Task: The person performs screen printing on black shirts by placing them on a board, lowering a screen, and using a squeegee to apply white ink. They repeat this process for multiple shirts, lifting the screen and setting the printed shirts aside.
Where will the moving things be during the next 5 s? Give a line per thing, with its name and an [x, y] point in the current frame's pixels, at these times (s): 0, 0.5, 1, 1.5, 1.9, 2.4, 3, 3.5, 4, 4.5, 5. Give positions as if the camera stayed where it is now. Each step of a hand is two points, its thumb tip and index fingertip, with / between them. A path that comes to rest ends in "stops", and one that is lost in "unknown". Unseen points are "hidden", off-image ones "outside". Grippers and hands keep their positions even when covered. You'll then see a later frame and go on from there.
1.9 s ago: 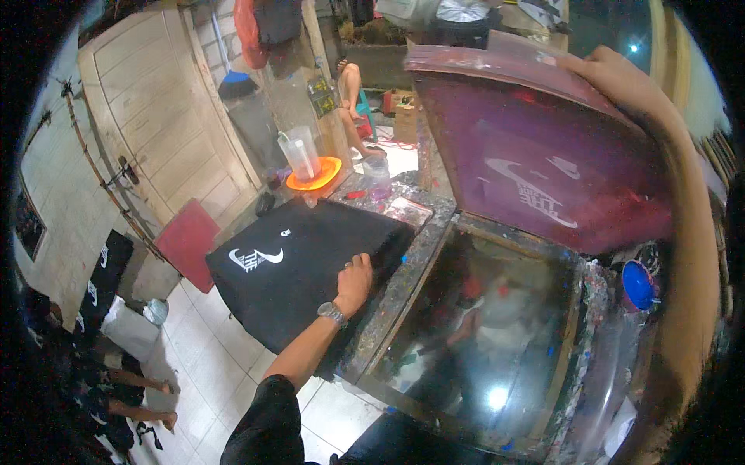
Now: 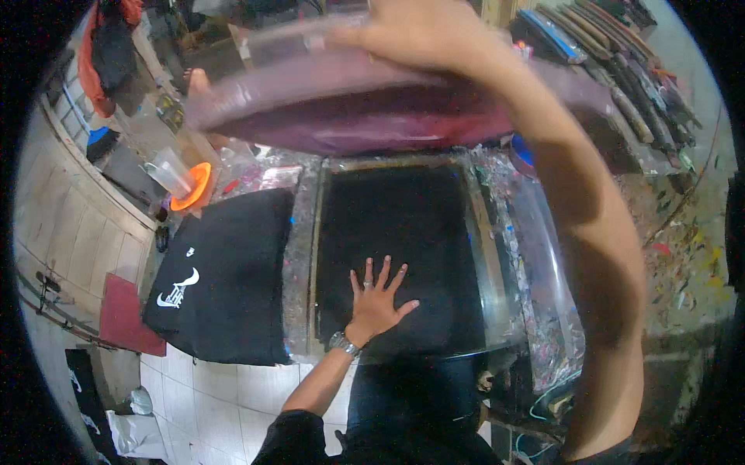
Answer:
red screen printing frame: [390, 105] [415, 255] [409, 254] [413, 251] [413, 251] [413, 251] [413, 251] [410, 249] [378, 83] [395, 76] [427, 58]
wooden squeegee: [314, 37] [405, 298] [409, 213] [403, 238] [409, 292] [407, 195] [404, 329] [390, 333] [307, 11] outside outside
black shirt fabric: [396, 256] hidden hidden hidden hidden hidden hidden hidden [398, 256] [327, 256] [224, 265]
left hand: [422, 300]/[408, 260] [365, 351]/[362, 340] [373, 360]/[373, 356] [364, 243]/[356, 228] [366, 294]/[355, 285] [382, 203]/[367, 190] [369, 357]/[343, 318] [329, 344]/[262, 307] [346, 173]/[340, 163] [199, 232]/[193, 232] [160, 385]/[135, 323]
right hand: [345, 51]/[402, 34] [400, 314]/[401, 298] [404, 220]/[401, 211] [434, 241]/[447, 231] [451, 295]/[451, 278] [440, 203]/[448, 189] [459, 336]/[462, 318] [398, 342]/[437, 323] [373, 10]/[400, 13] outside outside

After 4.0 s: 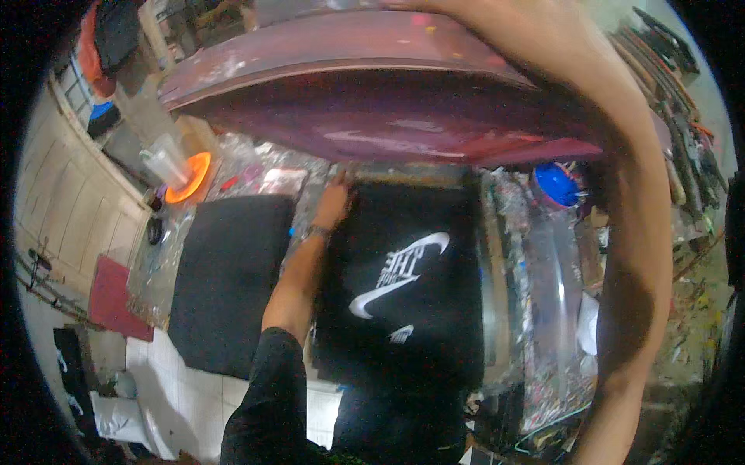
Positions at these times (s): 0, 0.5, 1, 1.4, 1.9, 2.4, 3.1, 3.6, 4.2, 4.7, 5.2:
red screen printing frame: [402, 99] [421, 91] [455, 73] [428, 81] [412, 81] [408, 111] [420, 268] [423, 284] [413, 276] stops
wooden squeegee: [332, 6] outside outside hidden hidden hidden [407, 292] [411, 331] [394, 318] [410, 317] [414, 218]
black shirt fabric: [398, 279] [325, 276] [215, 276] [215, 276] [215, 276] [215, 276] [215, 276] [215, 276] [215, 276] hidden hidden
black shirt fabric: hidden [433, 271] [433, 271] [433, 271] hidden hidden [428, 389] hidden hidden hidden hidden
left hand: [352, 186]/[347, 175] [190, 239]/[184, 237] [152, 425]/[121, 359] [311, 378]/[288, 317] unknown
right hand: [424, 18]/[451, 25] outside/[513, 19] outside outside outside outside [405, 313]/[439, 273] [412, 328]/[414, 314] [433, 319]/[442, 305] [459, 323]/[462, 314] [451, 225]/[459, 214]

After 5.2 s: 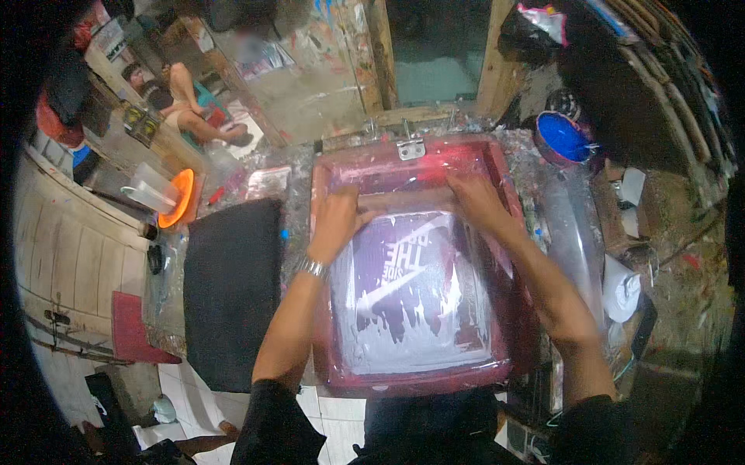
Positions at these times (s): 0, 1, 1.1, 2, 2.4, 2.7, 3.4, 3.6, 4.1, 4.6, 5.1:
red screen printing frame: [413, 265] [429, 283] [425, 294] [389, 63] [421, 46] [459, 20] [370, 20] [370, 20] [367, 39] [376, 26] [376, 26]
wooden squeegee: [405, 201] [412, 387] [395, 396] outside outside outside outside outside outside outside outside
black shirt fabric: hidden hidden hidden [378, 272] [208, 308] [225, 320] stops
left hand: [374, 213]/[354, 199] [349, 399]/[278, 356] [327, 407]/[241, 363] [233, 214]/[231, 213] [181, 370]/[182, 372] [233, 363]/[221, 368] [275, 333]/[274, 314] [271, 334]/[268, 313] [175, 339]/[173, 305] [279, 263]/[259, 254] [262, 259]/[259, 263]
right hand: [448, 200]/[455, 187] [413, 395]/[441, 376] [404, 399]/[442, 376] outside outside outside outside outside outside outside outside

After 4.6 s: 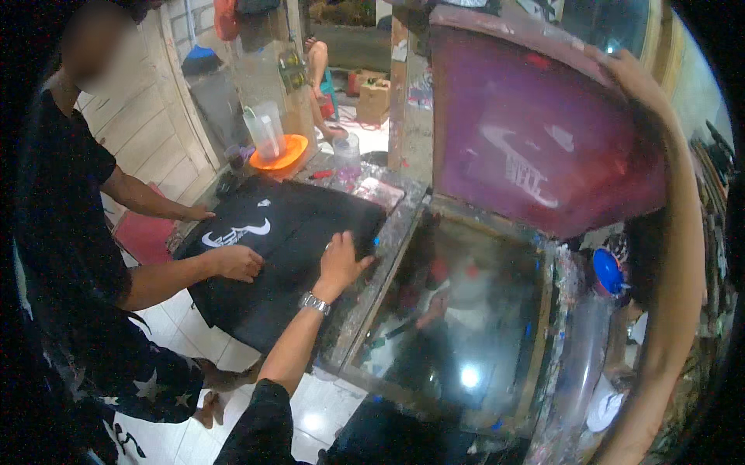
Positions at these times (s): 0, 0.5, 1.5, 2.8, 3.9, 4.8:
red screen printing frame: [545, 134] [542, 133] [528, 139] [511, 153] [470, 320] [470, 320]
wooden squeegee: [559, 35] [554, 38] [558, 51] hidden [454, 370] [484, 280]
black shirt fabric: hidden [304, 254] [472, 326] hidden hidden hidden
left hand: [361, 258]/[349, 240] [340, 246]/[335, 248] [474, 305]/[468, 281] unknown
right hand: [588, 63]/[590, 54] [587, 70]/[598, 66] [586, 61]/[596, 67] [572, 52]/[573, 34] [480, 394]/[494, 385] [516, 301]/[523, 297]

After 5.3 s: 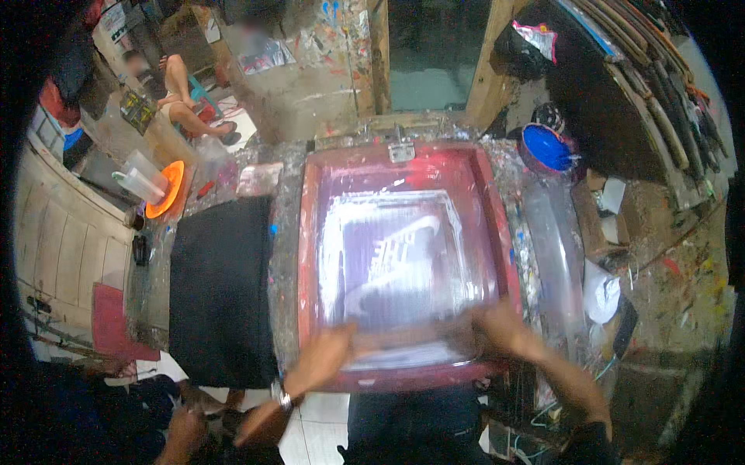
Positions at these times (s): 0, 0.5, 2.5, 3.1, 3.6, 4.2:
red screen printing frame: [404, 265] [404, 265] [325, 75] [395, 43] [402, 112] [408, 274]
wooden squeegee: [413, 335] [399, 281] hidden outside [287, 24] [394, 360]
black shirt fabric: hidden hidden [393, 337] [413, 285] [409, 337] hidden
left hand: [368, 346]/[351, 333] [364, 296]/[341, 280] [90, 298]/[76, 295] [399, 361]/[380, 324] [399, 360]/[373, 318] [371, 388]/[368, 372]
right hand: [467, 325]/[465, 311] [449, 287]/[458, 270] outside outside [316, 13]/[426, 4] [407, 360]/[398, 341]

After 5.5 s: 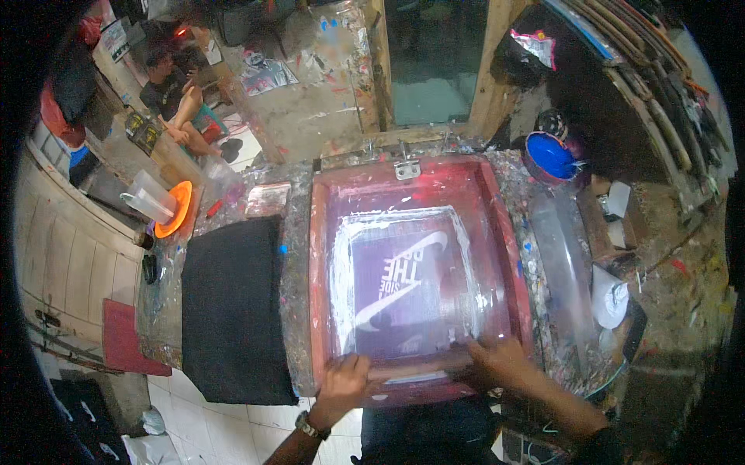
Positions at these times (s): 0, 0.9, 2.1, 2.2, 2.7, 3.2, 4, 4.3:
red screen printing frame: [413, 277] [413, 277] [387, 81] [396, 75] [382, 73] [369, 65] [369, 74] [375, 74]
wooden squeegee: [419, 369] [413, 371] outside outside outside outside outside outside
black shirt fabric: hidden hidden [409, 283] [406, 282] [246, 302] [218, 319] stops
black shirt fabric: hidden hidden hidden hidden [414, 340] [396, 329] [421, 294] [414, 304]
left hand: [381, 375]/[365, 360] [388, 395]/[351, 356] [348, 188]/[345, 170] [347, 180]/[343, 170] [118, 325]/[118, 324] [339, 240]/[331, 226] [430, 320]/[421, 285] [438, 342]/[428, 303]
right hand: [475, 355]/[471, 338] [474, 369]/[479, 351] outside outside outside outside outside outside

